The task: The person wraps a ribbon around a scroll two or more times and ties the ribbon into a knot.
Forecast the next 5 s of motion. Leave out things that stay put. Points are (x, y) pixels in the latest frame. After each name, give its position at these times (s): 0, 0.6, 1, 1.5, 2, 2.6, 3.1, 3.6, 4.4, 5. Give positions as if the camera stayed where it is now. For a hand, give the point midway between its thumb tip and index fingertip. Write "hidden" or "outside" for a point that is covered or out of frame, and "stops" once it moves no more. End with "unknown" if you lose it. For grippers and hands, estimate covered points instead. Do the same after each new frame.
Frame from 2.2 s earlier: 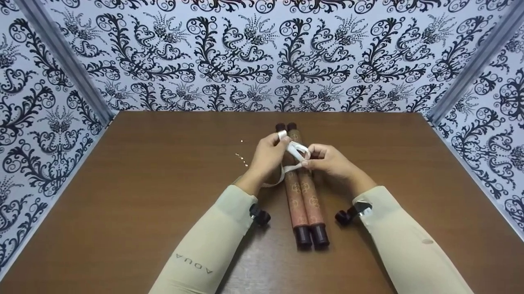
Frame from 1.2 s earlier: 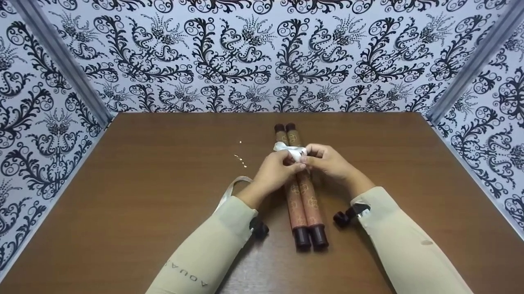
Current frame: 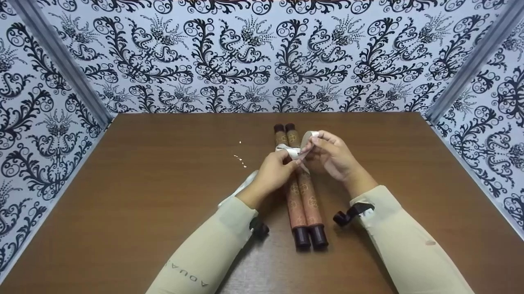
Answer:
white ribbon: (295, 152) (302, 152) (306, 153) (312, 155) (314, 156) (304, 155) (296, 153) (297, 153) (299, 157) (300, 157)
right hand: (313, 143) (331, 130) (353, 120) (370, 116) (365, 134) (313, 147) (300, 165) stops

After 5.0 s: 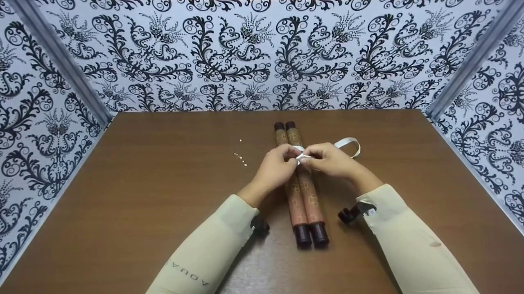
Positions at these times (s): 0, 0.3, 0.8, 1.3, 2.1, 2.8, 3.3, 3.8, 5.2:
white ribbon: (300, 155) (300, 155) (300, 157) (299, 158) (303, 158) (302, 157) (301, 161) (294, 155) (294, 164)
left hand: (300, 159) (303, 161) (298, 166) (298, 166) (303, 164) (301, 161) (299, 157) (280, 157) (256, 164)
right hand: (303, 165) (302, 165) (302, 165) (302, 165) (304, 161) (303, 160) (303, 157) (305, 157) (322, 165)

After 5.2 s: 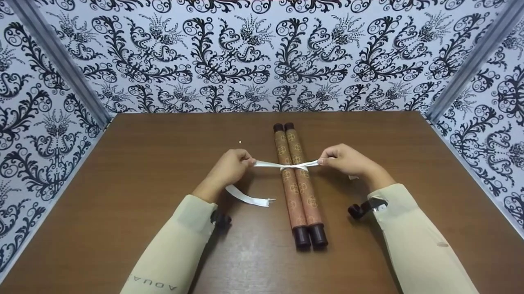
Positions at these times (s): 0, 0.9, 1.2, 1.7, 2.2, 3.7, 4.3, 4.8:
left hand: (255, 166) (252, 164) (255, 162) (256, 165) (246, 162) (286, 180) (298, 170) (297, 160)

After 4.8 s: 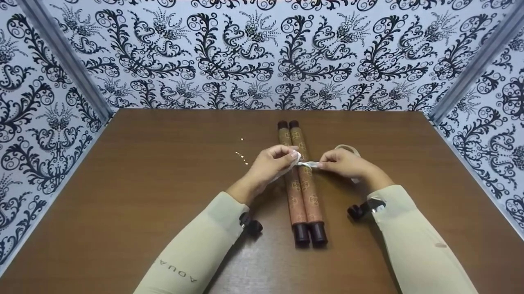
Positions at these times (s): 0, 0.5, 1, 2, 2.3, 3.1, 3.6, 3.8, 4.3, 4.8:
white ribbon: (300, 163) (300, 164) (300, 164) (311, 165) (311, 165) (311, 165) (310, 164) (309, 164) (307, 164) (298, 161)
right hand: (322, 170) (320, 171) (319, 172) (353, 148) (357, 156) (357, 149) (348, 135) (338, 129) (305, 117) (273, 127)

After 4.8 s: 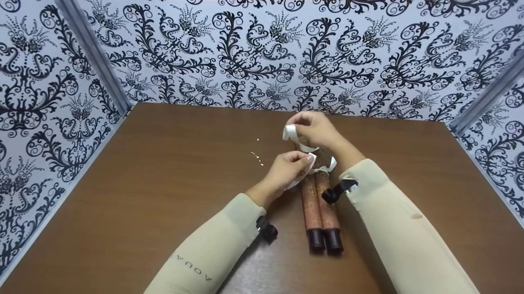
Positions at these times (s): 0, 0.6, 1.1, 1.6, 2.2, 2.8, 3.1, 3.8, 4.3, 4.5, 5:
left hand: (314, 162) (313, 162) (314, 163) (312, 163) (311, 161) (291, 150) (283, 156) (276, 167) (275, 163) (275, 159) (265, 162)
right hand: (292, 129) (297, 138) (310, 152) (312, 159) stops

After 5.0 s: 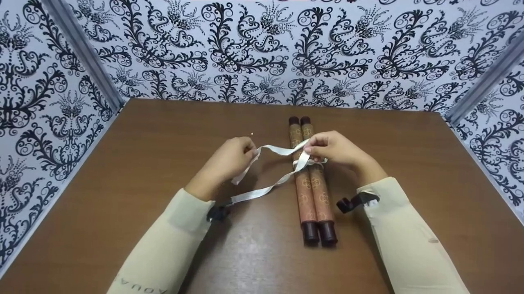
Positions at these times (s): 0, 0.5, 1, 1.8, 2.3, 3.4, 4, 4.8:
left hand: (259, 156) (292, 174) (334, 201) (365, 249) (362, 249) (303, 154) (306, 156) (301, 153)
right hand: (307, 154) (308, 153) (309, 153) (312, 152) (311, 152) (306, 153) (301, 154) (308, 182)

